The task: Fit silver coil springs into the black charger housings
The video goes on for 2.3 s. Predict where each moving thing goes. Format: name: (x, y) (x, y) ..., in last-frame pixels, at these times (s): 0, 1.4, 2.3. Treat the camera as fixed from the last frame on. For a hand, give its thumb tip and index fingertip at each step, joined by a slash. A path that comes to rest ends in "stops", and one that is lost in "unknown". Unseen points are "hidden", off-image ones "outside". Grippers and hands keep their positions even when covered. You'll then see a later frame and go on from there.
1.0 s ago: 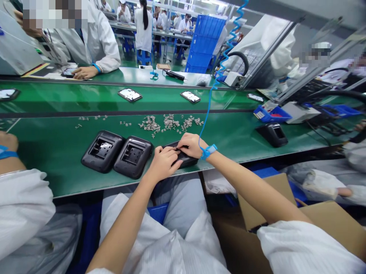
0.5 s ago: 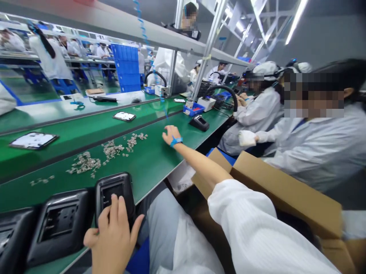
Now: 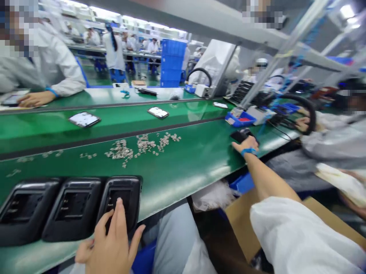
black charger housing: (121, 204) (109, 207) (109, 207)
left hand: (134, 221)/(123, 202) (173, 182)/(171, 182) (172, 185)/(171, 186)

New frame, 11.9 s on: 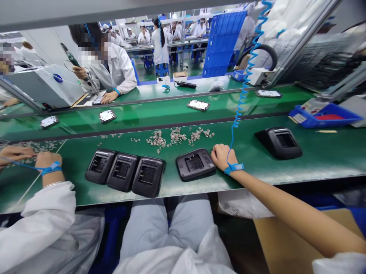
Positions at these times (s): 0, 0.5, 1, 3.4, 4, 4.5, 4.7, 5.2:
black charger housing: (196, 164) (192, 163) (187, 187) (161, 171) stops
black charger housing: (280, 142) (280, 142) (280, 142) (280, 142) (267, 135) (237, 142) (215, 157) (191, 172)
right hand: (213, 151)/(214, 153) (198, 161)/(198, 158) (193, 203)/(186, 197) (190, 172)/(190, 169) (257, 137)/(285, 131) (214, 137)/(229, 134) (195, 151)/(205, 143) (171, 148)/(173, 147)

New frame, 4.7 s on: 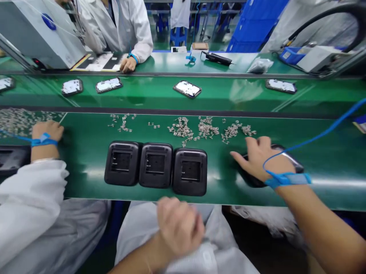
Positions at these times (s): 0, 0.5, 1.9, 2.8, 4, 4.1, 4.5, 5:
black charger housing: (269, 165) (229, 177) (218, 170) (217, 169) (203, 172) stops
left hand: (196, 212)/(198, 211) (176, 169)/(161, 160) (233, 191)/(223, 180) (235, 195)/(226, 178) (217, 190)/(211, 173) (210, 162)/(207, 153) (208, 121)/(211, 119) (209, 121)/(206, 123)
right hand: (235, 150)/(248, 142) (204, 142)/(204, 140) (218, 159)/(214, 162) (225, 159)/(217, 163) (207, 123)/(206, 125) (209, 122)/(208, 123) (218, 118)/(215, 119) (216, 118)/(213, 117)

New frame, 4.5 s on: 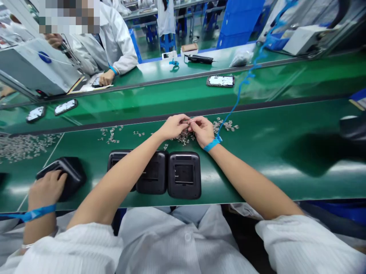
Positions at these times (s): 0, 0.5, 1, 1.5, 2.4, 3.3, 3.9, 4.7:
left hand: (186, 125)/(190, 123) (185, 125)/(184, 127) (186, 121)/(188, 124) (185, 126)/(183, 130) (187, 125)/(187, 127) (182, 124)/(184, 128) (180, 131)/(178, 133) (177, 174)/(165, 167)
right hand: (190, 122)/(191, 123) (189, 122)/(189, 121) (192, 121)/(192, 123) (188, 126)/(189, 130) (191, 124)/(193, 121) (190, 120)/(188, 129) (190, 128)/(186, 132) (185, 133)/(184, 133)

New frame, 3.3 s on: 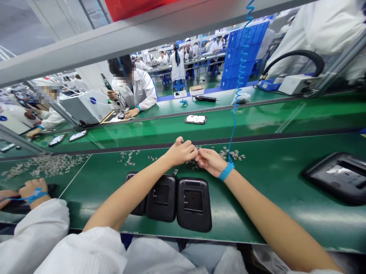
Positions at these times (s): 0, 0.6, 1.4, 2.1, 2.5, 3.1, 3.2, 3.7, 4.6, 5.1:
black charger housing: (339, 177) (339, 177) (339, 177) (321, 179) (319, 181) (194, 211) (196, 211) (207, 208) (175, 209) (161, 191)
left hand: (192, 151)/(194, 155) (190, 157)/(188, 159) (187, 199)/(175, 191) (166, 196)/(151, 185) unknown
right hand: (199, 149)/(198, 156) (199, 155)/(196, 158) (195, 159)/(194, 159) (288, 139)/(291, 142) (291, 162)/(297, 158) (207, 196)/(206, 199) (207, 197)/(206, 199) (213, 197)/(214, 201) (207, 162)/(206, 163) (196, 171)/(194, 167)

